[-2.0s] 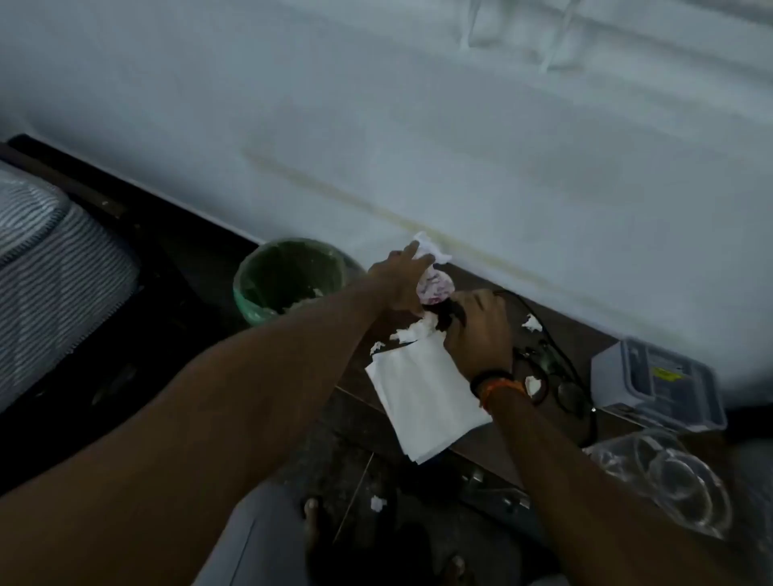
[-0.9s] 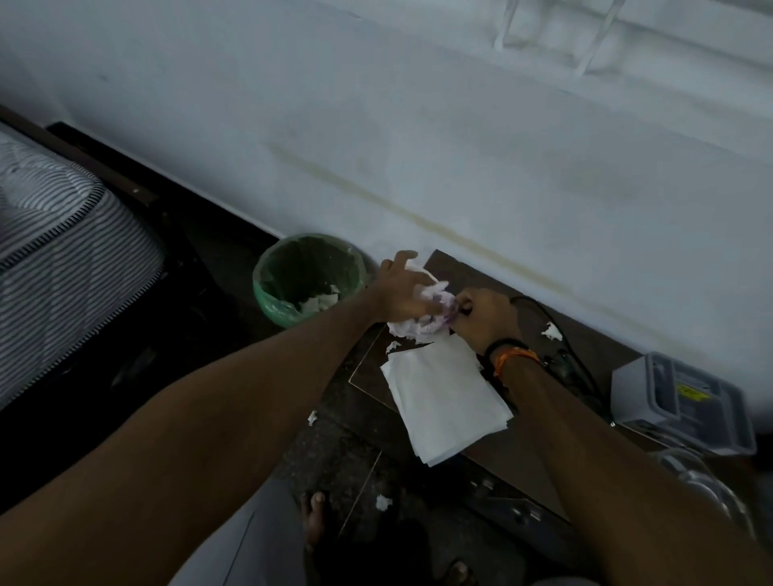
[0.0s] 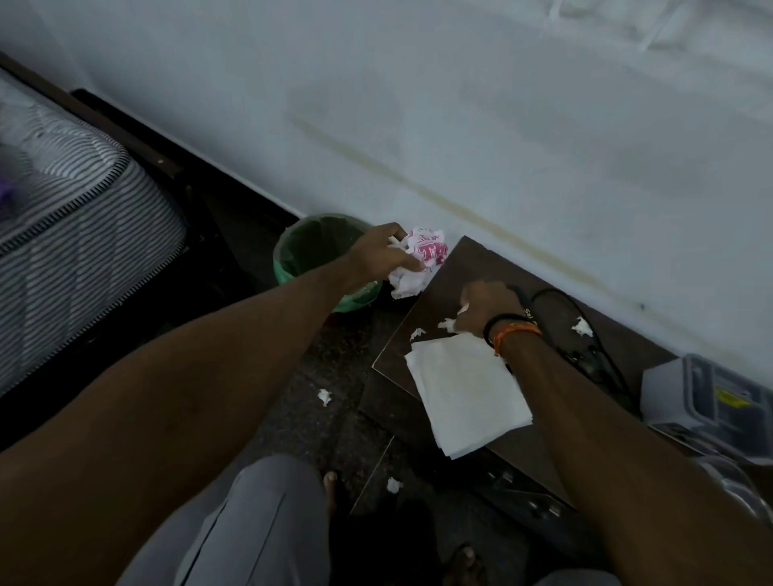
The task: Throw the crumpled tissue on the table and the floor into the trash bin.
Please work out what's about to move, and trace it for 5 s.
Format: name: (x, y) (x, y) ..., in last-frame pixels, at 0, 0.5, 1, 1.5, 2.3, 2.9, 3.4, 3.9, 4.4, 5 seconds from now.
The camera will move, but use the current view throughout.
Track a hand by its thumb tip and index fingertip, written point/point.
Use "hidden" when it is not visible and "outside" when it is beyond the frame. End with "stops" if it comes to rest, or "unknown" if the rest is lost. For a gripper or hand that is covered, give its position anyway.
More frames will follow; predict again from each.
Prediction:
crumpled pink and white tissue: (419, 259) (415, 265) (415, 271) (421, 283) (340, 259) (335, 274) stops
crumpled white tissue pieces: (454, 321) (488, 281) (457, 312) (475, 259) (371, 249) (354, 276) stops
left hand: (423, 274)/(405, 257) (424, 269)/(407, 274) (421, 280)/(417, 271) (431, 277)/(435, 244) (343, 255)/(338, 232) (333, 250)/(330, 241) (414, 326)/(423, 307) (407, 331)/(413, 334) (523, 326)/(535, 325) (546, 321)/(552, 320)
right hand: (453, 323)/(466, 305) (482, 288)/(480, 276) (459, 318)/(465, 297) (464, 269)/(470, 271) (353, 257)/(369, 252) (363, 249)/(360, 241) (470, 270)/(461, 262) (560, 329)/(552, 322) (580, 389)/(594, 389) (610, 343)/(608, 329)

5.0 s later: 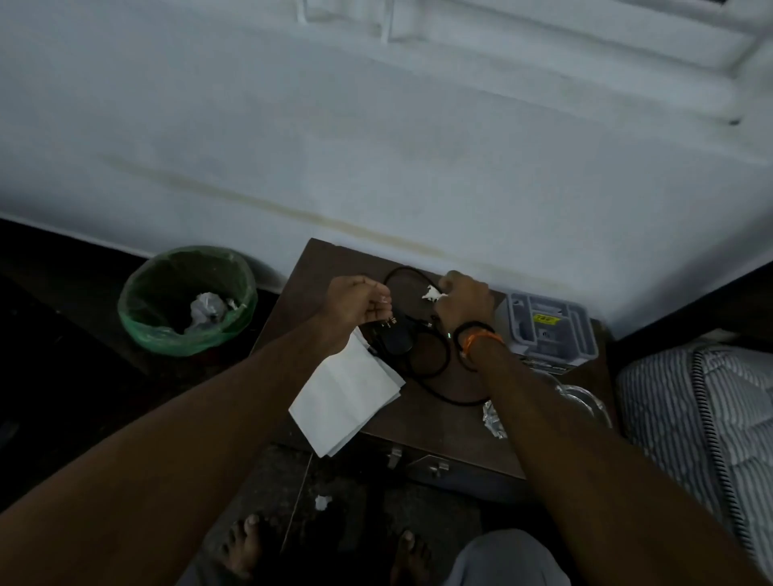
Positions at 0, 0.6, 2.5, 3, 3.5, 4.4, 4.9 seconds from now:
small white tissue scrap: (322, 503) (322, 503) hidden hidden (287, 480) (182, 365) hidden
left hand: (383, 298)/(388, 296) (344, 296)/(346, 296) unknown
right hand: (446, 301)/(443, 289) (427, 288)/(436, 281) unknown

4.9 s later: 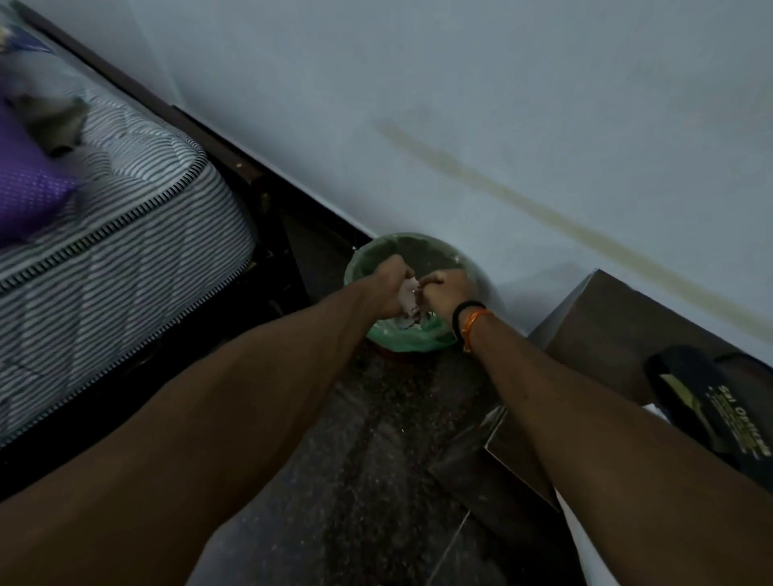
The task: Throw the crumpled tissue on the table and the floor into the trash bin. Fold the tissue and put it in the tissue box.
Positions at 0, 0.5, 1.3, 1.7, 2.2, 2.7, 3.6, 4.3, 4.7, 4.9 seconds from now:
stack of white tissues: (587, 544) (587, 544) (587, 544) (587, 544) (645, 516) (633, 517) (647, 428) (694, 468) (694, 473) (689, 465)
left hand: (407, 279)/(408, 276) (423, 293)/(420, 294) (583, 383)/(583, 381) (660, 455)/(635, 442) (635, 471)/(618, 414) (630, 486)/(598, 424) (603, 395)/(615, 380) (667, 463)/(677, 423) (683, 468)/(665, 431) (679, 444)/(660, 413)
right hand: (428, 291)/(421, 294) (446, 277)/(444, 276) (758, 373)/(723, 356) outside (741, 555)/(751, 542) (699, 554)/(739, 536) (670, 501)/(671, 477) (699, 504)/(723, 476) (705, 505)/(724, 472) (724, 494)/(725, 465)

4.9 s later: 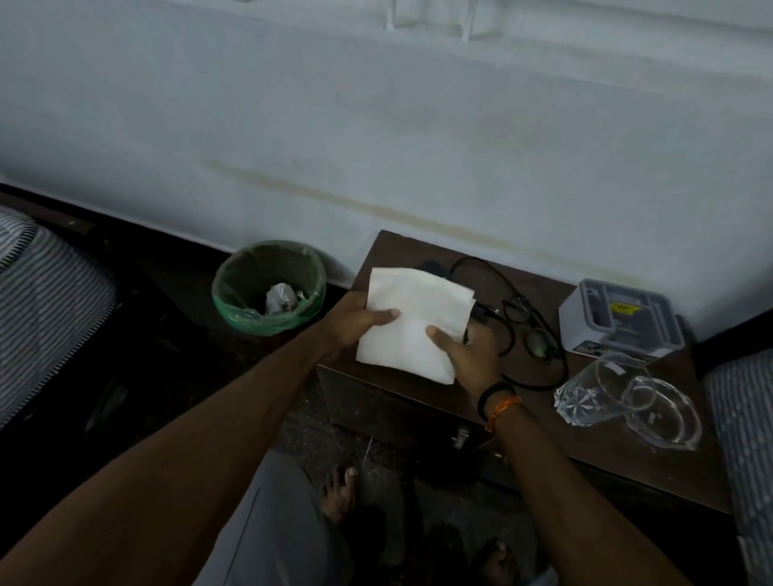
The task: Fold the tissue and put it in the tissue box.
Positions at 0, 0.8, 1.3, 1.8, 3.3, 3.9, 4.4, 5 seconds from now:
stack of white tissues: (413, 323) (434, 340) (432, 357) (435, 364) (397, 335) (401, 330) (401, 330) (399, 314)
left hand: (399, 312)/(398, 301) (415, 335)/(425, 319) (420, 333)/(425, 304) (423, 340)/(433, 281) (387, 316)/(380, 288) (374, 322)/(372, 320) (375, 322)/(372, 322) (386, 320)/(377, 284)
right hand: (430, 330)/(435, 317) (452, 326)/(477, 276) (454, 334)/(458, 317) (461, 333)/(468, 329) (436, 327)/(434, 322) (409, 344)/(428, 312) (423, 331)/(430, 313) (410, 330)/(421, 303)

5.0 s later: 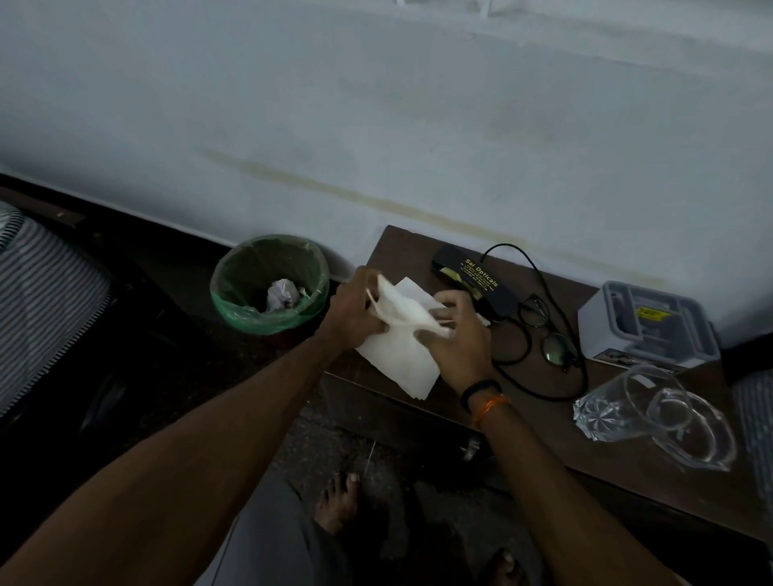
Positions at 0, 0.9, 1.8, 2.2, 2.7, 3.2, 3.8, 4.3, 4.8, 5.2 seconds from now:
stack of white tissues: (406, 317) (434, 306) (442, 304) (475, 333) (520, 316) (557, 327) (601, 321) (706, 271) (729, 266) (736, 251)
left hand: (392, 323)/(382, 284) (416, 301)/(424, 278) (424, 308)/(431, 282) (439, 316)/(446, 316) (484, 338)/(489, 316) (554, 319)/(542, 322) (587, 344)/(595, 321) (657, 303)/(653, 283) (677, 293)/(663, 284) (651, 286)/(643, 274)
right hand: (418, 335)/(430, 306) (445, 319)/(452, 299) (449, 315)/(446, 294) (492, 328)/(498, 328) (573, 270)/(535, 283) (566, 310)/(559, 295) (599, 305)/(595, 298) (721, 254)/(735, 249) (693, 294)/(687, 280) (702, 270)/(726, 277)

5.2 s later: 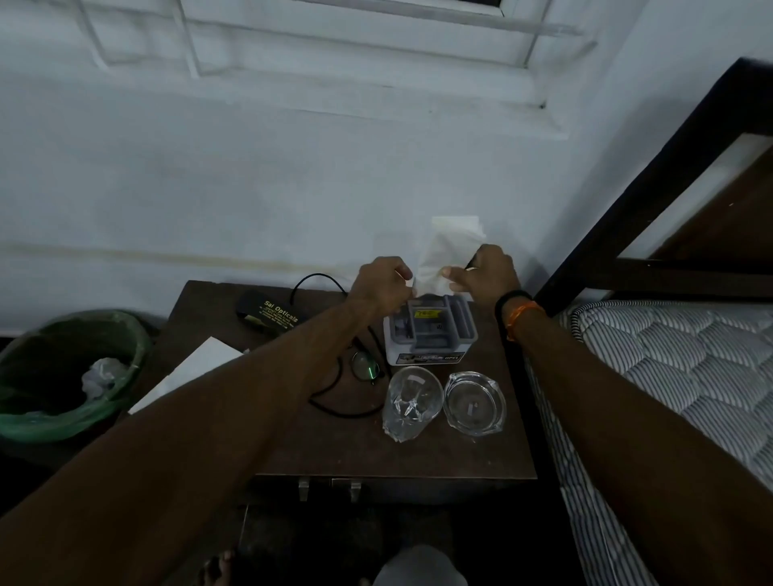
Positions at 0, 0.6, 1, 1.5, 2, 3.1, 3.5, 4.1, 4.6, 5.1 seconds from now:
stack of white tissues: (448, 255) (436, 265) (436, 266) (439, 271) (440, 272) (434, 283) (417, 294) stops
thin stack of white tissues: (190, 372) (190, 372) (190, 372) (190, 372) (190, 372) (190, 372) (190, 372) (190, 372) (93, 428) (58, 379)
left hand: (412, 293)/(407, 283) (411, 294)/(407, 290) (409, 294)/(407, 289) (416, 298)/(405, 289) (421, 290)/(419, 275) (420, 303)/(413, 285) (348, 258)/(350, 253) (186, 370)/(171, 349) (183, 406)/(175, 373) (176, 356)/(176, 348)
right hand: (440, 272)/(453, 276) (440, 298)/(456, 294) (436, 298)/(454, 292) (441, 298)/(457, 283) (443, 282)/(454, 268) (436, 295)/(443, 275) (423, 263)/(415, 226) (244, 377)/(256, 352) (221, 372)/(238, 360) (230, 357)/(236, 343)

